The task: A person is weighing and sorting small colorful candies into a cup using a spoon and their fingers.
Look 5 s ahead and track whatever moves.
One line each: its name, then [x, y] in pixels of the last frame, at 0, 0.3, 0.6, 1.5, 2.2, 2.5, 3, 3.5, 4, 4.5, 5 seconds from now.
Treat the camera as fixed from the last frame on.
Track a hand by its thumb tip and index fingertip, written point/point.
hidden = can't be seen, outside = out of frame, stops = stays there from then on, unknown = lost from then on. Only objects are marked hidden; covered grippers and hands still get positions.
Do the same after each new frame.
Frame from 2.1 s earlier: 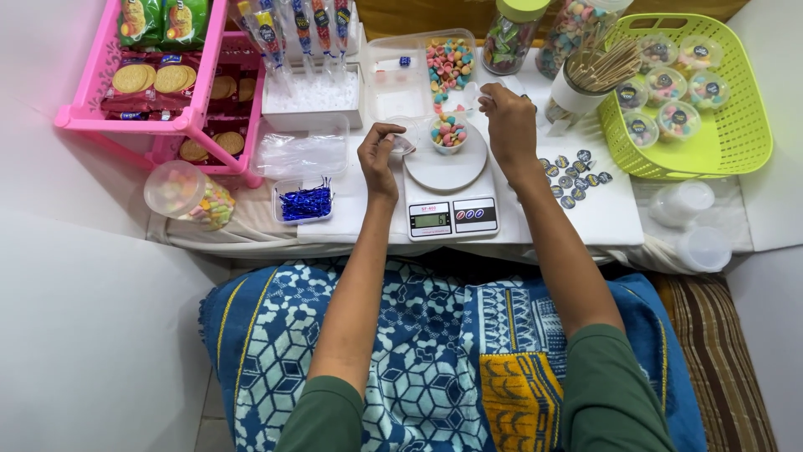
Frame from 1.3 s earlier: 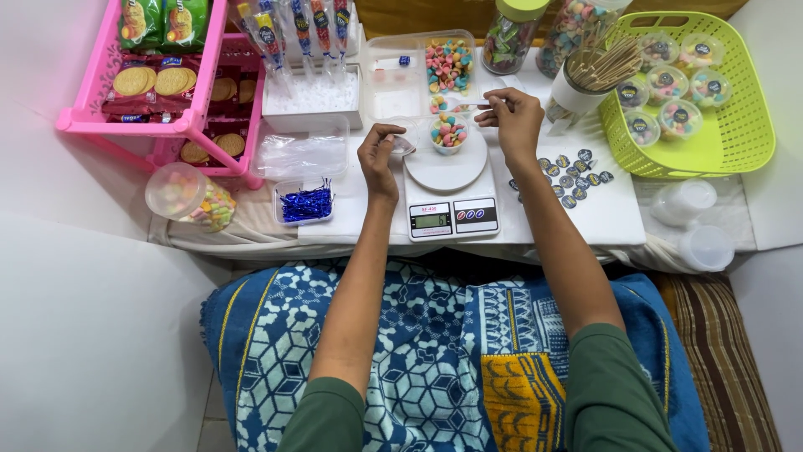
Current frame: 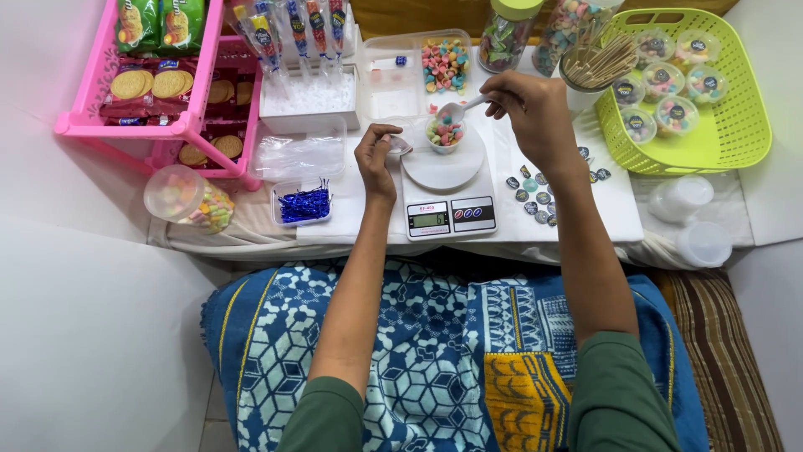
white plastic spoon: [462, 108] [471, 97] [482, 88] [456, 99] [458, 88] [471, 88] [473, 111] [479, 107] [470, 105] [476, 106] [475, 113]
right hand: [489, 94]/[480, 88] [502, 84]/[492, 78] [499, 91]/[493, 83] [481, 91]/[475, 90] [491, 90]/[486, 85] [510, 81]/[505, 80] [511, 88]/[505, 87] [501, 92]/[496, 86] [480, 102]/[483, 99] [494, 95]/[491, 95] [493, 96]/[491, 97]

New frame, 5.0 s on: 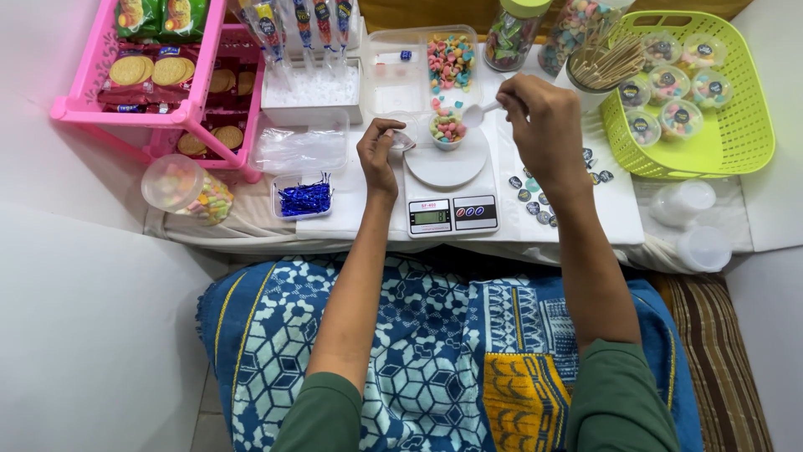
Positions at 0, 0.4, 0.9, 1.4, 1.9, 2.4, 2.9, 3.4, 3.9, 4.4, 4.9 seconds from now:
white plastic spoon: [483, 110] [476, 88] [461, 106] [456, 104] [458, 112] [459, 113] [472, 106] [468, 115] [464, 114] [485, 78] [466, 97]
right hand: [502, 93]/[499, 94] [500, 85]/[499, 76] [490, 96]/[481, 92] [482, 98]/[468, 97] [484, 104]/[474, 107] [481, 104]/[471, 108] [494, 90]/[484, 96] [488, 102]/[480, 105] [482, 104]/[476, 105] [514, 79]/[498, 79] [480, 100]/[489, 77]

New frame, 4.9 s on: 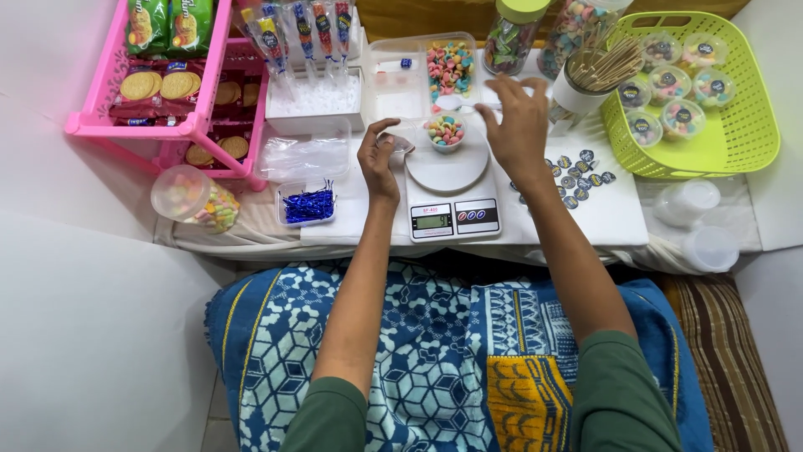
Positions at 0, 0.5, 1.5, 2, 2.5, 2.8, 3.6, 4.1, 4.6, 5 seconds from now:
clear round plastic lid: [399, 144] [399, 113] [436, 131] [431, 131] [439, 131] [437, 125] [433, 131] [443, 131] [441, 124] [435, 125]
left hand: [390, 139]/[397, 120] [422, 150]/[367, 99] [446, 155]/[430, 126] [439, 150]/[424, 118] [449, 151]/[435, 125] [441, 148]/[428, 120] [441, 148]/[431, 114] [448, 150]/[433, 129] [444, 149]/[430, 126] [437, 148]/[428, 117]
right hand: [477, 105]/[486, 82] [438, 150]/[454, 97] [439, 152]/[437, 118] [428, 153]/[433, 116] [437, 152]/[437, 124] [437, 146]/[447, 115] [433, 148]/[441, 114] [449, 146]/[447, 127] [444, 145]/[452, 117] [433, 146]/[444, 114]

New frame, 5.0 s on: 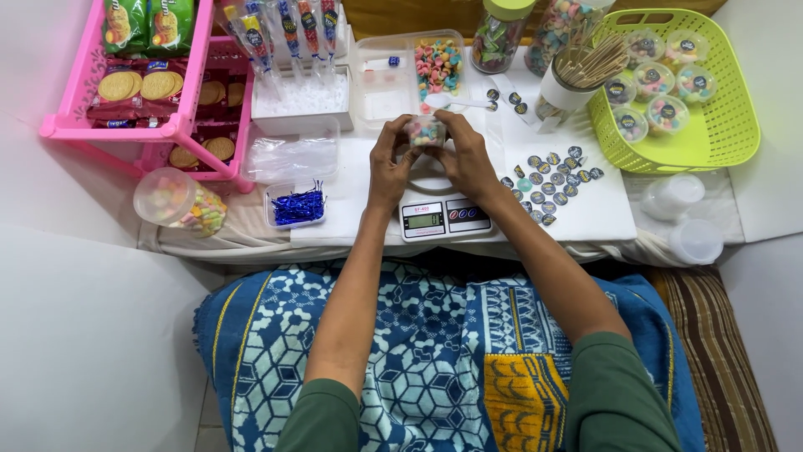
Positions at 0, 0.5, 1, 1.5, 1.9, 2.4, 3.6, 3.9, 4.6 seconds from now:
clear round plastic lid: [424, 124] [429, 130] [436, 135] stops
round dark label sticker: [492, 105] [492, 105] [492, 105] [492, 105] [492, 105] [492, 105] [510, 104] [514, 103] [534, 27]
left hand: [427, 148]/[416, 116] [432, 148]/[422, 121] [406, 165]/[426, 120] [392, 155]/[400, 129] [392, 152]/[401, 135] stops
right hand: [422, 146]/[432, 113] [427, 149]/[429, 117] [431, 168]/[447, 132] [513, 110]/[518, 110] [547, 145]/[547, 137] [498, 116]/[498, 100] [502, 127]/[500, 106] [503, 122]/[501, 95] [585, 64]/[536, 36]

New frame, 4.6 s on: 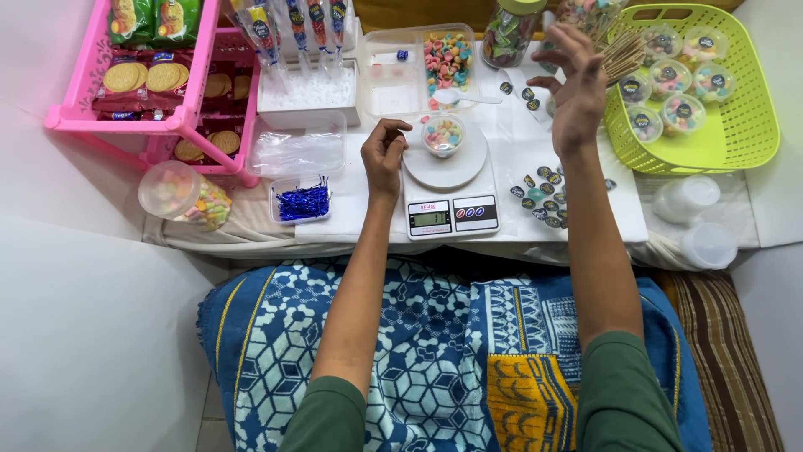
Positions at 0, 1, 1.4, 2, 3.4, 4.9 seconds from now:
round dark label sticker: [548, 20] [438, 133] [439, 132] [440, 129] [443, 130] [450, 130]
left hand: [401, 141]/[411, 131] [436, 146]/[430, 122] [434, 147]/[440, 134] [425, 146]/[432, 130] [451, 156]/[440, 111] [408, 140]/[406, 113]
right hand: [599, 59]/[549, 30] [448, 154]/[448, 142] [450, 156]/[450, 142] [574, 57]/[539, 75] [494, 114]/[500, 76] [448, 154]/[459, 136]

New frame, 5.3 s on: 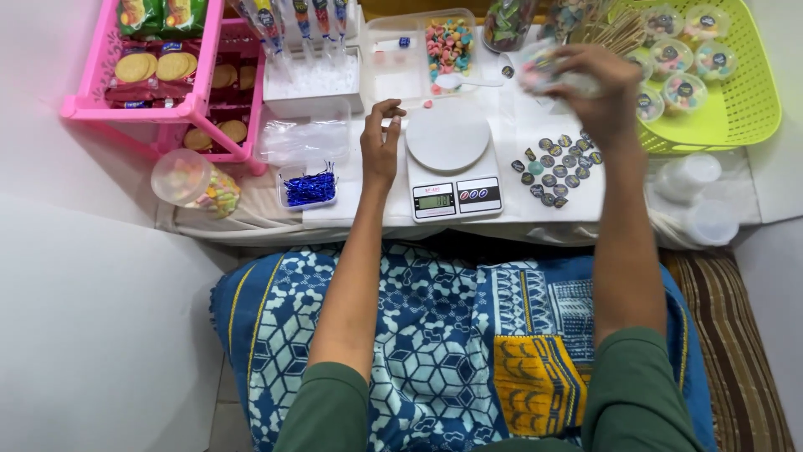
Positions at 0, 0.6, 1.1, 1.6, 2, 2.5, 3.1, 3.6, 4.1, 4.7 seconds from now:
small clear cup of candies: [547, 72] [729, 121] [721, 119] [712, 112] [715, 96] stops
clear round plastic lid: [546, 67] [730, 117] [723, 115] [714, 108] [716, 92] stops
empty clear plastic cup: [696, 172] [696, 172] [696, 172] [696, 172] [696, 172] [696, 172] [696, 172] [696, 172] [693, 174] [743, 103]
right hand: [536, 87]/[556, 71] [727, 126]/[749, 120] [748, 118]/[737, 114] [729, 123]/[720, 115] [725, 119]/[722, 101] [717, 118]/[716, 99] [721, 119]/[725, 98] [694, 148]/[750, 157] [685, 169]/[722, 166] [727, 134]/[761, 78]

